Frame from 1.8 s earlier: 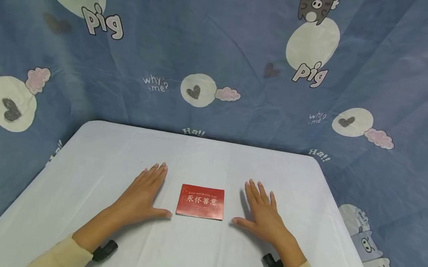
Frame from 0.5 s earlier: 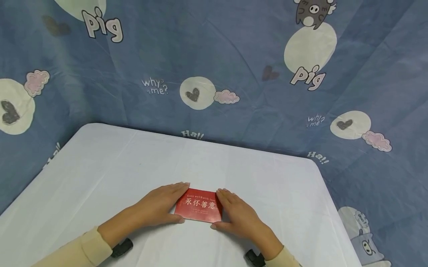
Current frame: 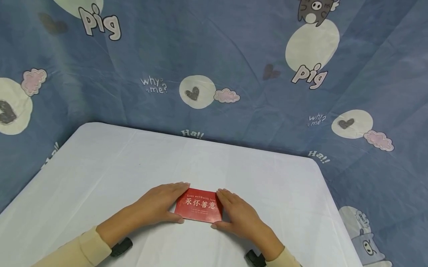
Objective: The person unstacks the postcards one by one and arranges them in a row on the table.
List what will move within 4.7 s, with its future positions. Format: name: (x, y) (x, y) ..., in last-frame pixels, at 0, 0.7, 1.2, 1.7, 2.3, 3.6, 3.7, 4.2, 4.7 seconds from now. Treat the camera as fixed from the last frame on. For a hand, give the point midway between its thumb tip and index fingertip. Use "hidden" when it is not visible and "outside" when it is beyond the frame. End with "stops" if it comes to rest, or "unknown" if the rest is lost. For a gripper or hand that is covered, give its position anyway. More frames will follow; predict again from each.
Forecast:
red postcard with one line of large characters: (199, 205) (201, 202) (202, 196) (204, 191) (206, 184) (207, 172) (207, 171) (207, 164) (208, 158)
left hand: (181, 202) (184, 198) (184, 193) (185, 188) (188, 181) unknown
right hand: (208, 207) (211, 203) (212, 197) (214, 193) (215, 186) (215, 174) (215, 173) (215, 166) (216, 160)

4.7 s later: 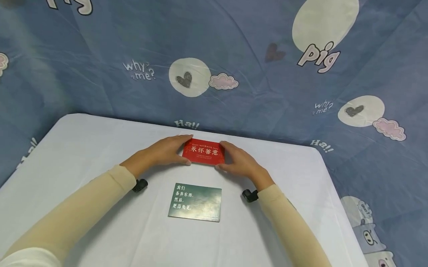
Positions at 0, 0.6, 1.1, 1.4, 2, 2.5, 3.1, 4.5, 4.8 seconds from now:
left hand: (185, 149) (185, 144) (185, 144) (184, 143) (183, 144) (182, 145) (185, 154) (186, 185) (185, 196)

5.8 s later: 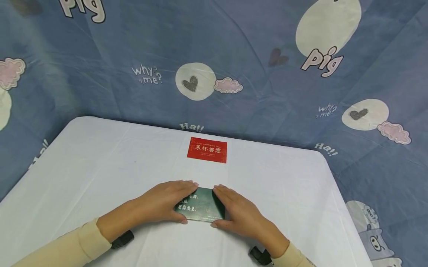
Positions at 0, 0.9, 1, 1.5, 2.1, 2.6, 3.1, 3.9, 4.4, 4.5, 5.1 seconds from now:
green postcard with four lines of white text: (200, 204) (199, 199) (198, 197) (192, 186) (186, 176) (180, 168) (175, 157) (167, 145) (166, 140) stops
right hand: (206, 205) (205, 200) (205, 198) (199, 188) (193, 179) (186, 169) (181, 158) (171, 146) stops

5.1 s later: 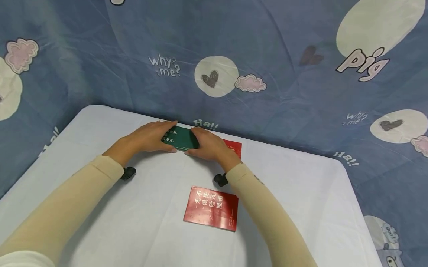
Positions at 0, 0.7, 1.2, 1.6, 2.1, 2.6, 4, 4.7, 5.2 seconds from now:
left hand: (170, 136) (171, 137) (177, 140) (185, 148) (195, 168) (200, 194) (198, 208) (199, 207) (203, 204)
right hand: (182, 141) (182, 142) (185, 144) (188, 152) (198, 170) (205, 197) (214, 209) (215, 210) (220, 206)

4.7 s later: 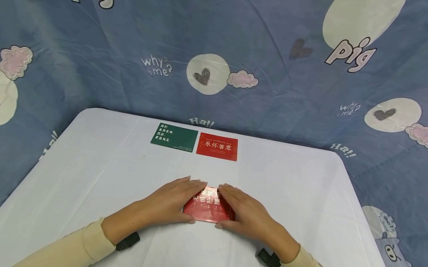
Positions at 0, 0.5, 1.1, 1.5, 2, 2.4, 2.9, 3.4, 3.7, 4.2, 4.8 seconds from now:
red postcard with two lines of large characters: (209, 205) (213, 202) (227, 190) (238, 182) (247, 174) (255, 163) (260, 153) stops
left hand: (195, 203) (199, 200) (213, 188) (224, 180) (233, 173) (243, 162) (248, 152) (248, 151) (248, 151) (249, 150) (244, 148)
right hand: (211, 205) (215, 201) (231, 191) (241, 184) (249, 177) (257, 166) (260, 155) stops

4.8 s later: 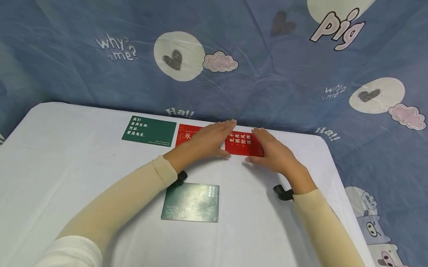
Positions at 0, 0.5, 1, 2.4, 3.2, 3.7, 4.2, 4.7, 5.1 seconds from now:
green postcard with a faint line pattern: (191, 202) (191, 202) (191, 202) (192, 203) (214, 193) (241, 190) (249, 188) (248, 181) (248, 176)
left hand: (226, 140) (219, 147) (191, 175) (172, 204) (194, 195) (224, 192) (234, 189) (233, 182) (231, 179)
right hand: (242, 146) (233, 151) (221, 178) (206, 205) (221, 195) (241, 192) (249, 188) (249, 182) (248, 178)

